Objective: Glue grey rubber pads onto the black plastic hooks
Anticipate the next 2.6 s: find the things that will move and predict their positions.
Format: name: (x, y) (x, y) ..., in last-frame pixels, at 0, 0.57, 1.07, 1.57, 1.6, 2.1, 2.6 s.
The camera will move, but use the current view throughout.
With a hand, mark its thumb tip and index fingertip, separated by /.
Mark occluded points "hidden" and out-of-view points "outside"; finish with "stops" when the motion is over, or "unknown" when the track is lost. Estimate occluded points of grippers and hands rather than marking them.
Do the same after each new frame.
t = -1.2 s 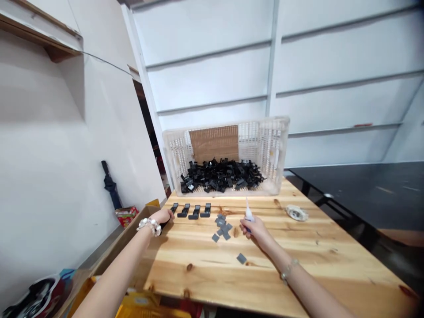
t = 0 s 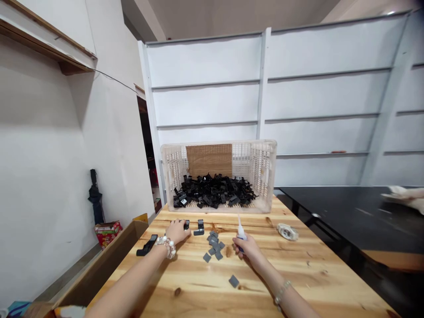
black plastic hook: (147, 245) (147, 245) (147, 245) (147, 245) (147, 245) (187, 234) hidden
pair of black plastic hooks: (186, 225) (178, 220) (100, 287) hidden hidden hidden hidden
left hand: (191, 230)/(186, 225) (185, 211)/(183, 212) (101, 294)/(98, 290) unknown

